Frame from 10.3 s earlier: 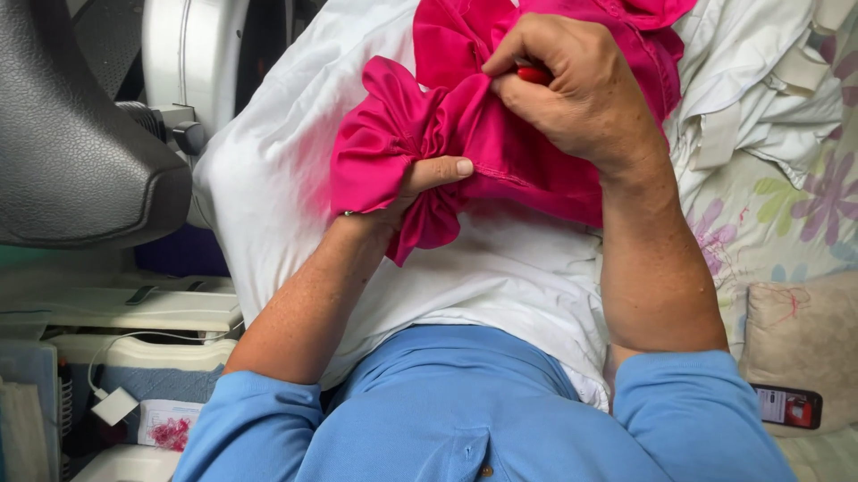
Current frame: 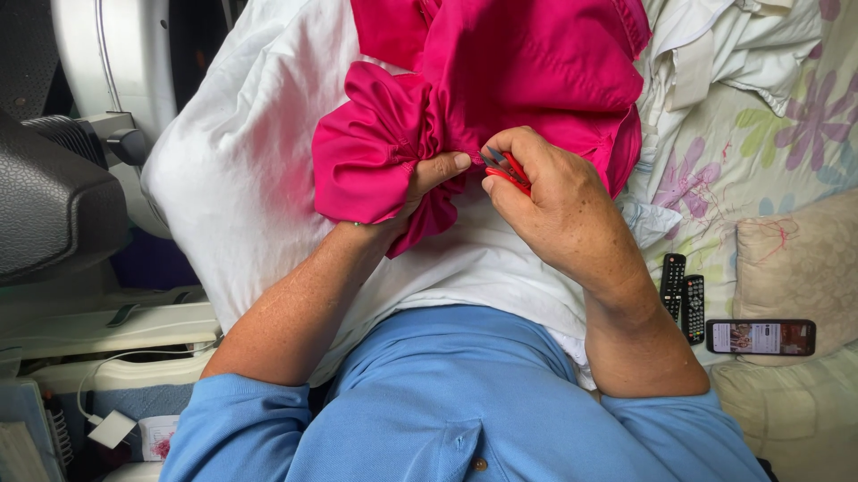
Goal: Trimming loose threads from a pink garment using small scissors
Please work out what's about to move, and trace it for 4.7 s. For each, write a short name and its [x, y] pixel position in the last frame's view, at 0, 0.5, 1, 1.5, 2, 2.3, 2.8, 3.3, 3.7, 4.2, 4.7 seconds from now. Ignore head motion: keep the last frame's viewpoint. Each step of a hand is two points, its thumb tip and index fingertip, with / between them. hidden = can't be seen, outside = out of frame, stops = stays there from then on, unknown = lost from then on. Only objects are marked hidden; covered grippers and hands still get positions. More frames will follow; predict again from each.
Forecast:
small red thread scissors: [507, 169] [503, 171] [499, 174] [504, 178] [504, 178] [501, 181] [489, 177] [503, 179] [504, 180] [507, 180] [521, 173]
right hand: [490, 183]/[490, 158] [486, 183]/[487, 160] [485, 184]/[486, 152] [488, 188]/[486, 153] [487, 191]/[486, 160] [486, 192]/[486, 160] [479, 187]/[480, 137] [485, 191]/[486, 155] [488, 191]/[487, 159] [490, 189]/[488, 158] [491, 164]/[498, 152]

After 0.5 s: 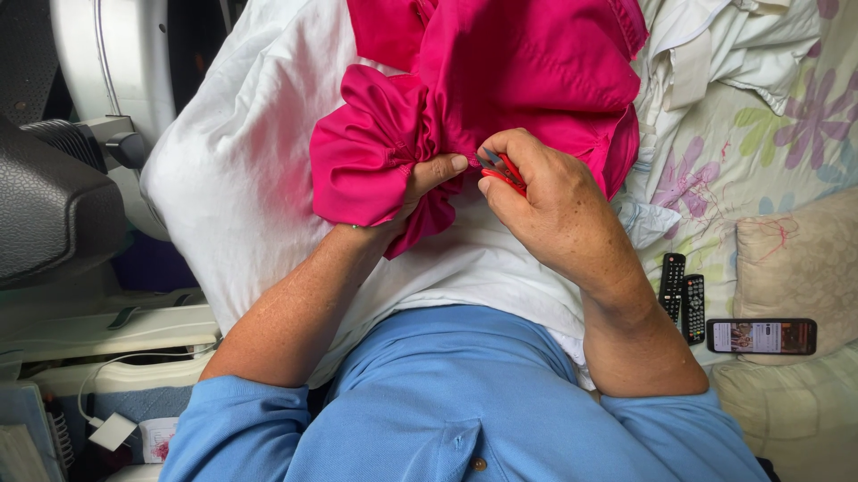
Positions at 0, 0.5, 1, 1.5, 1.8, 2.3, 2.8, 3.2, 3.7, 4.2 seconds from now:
small red thread scissors: [503, 171] [499, 175] [503, 178] [503, 179] [501, 182] [489, 178] [503, 180] [504, 181] [507, 180] [520, 174]
right hand: [486, 184]/[487, 160] [484, 185]/[485, 152] [487, 189]/[485, 154] [486, 192]/[486, 161] [485, 193]/[486, 160] [479, 188]/[480, 137] [485, 191]/[486, 156] [488, 191]/[487, 160] [490, 189]/[488, 159] [491, 164]/[498, 153]

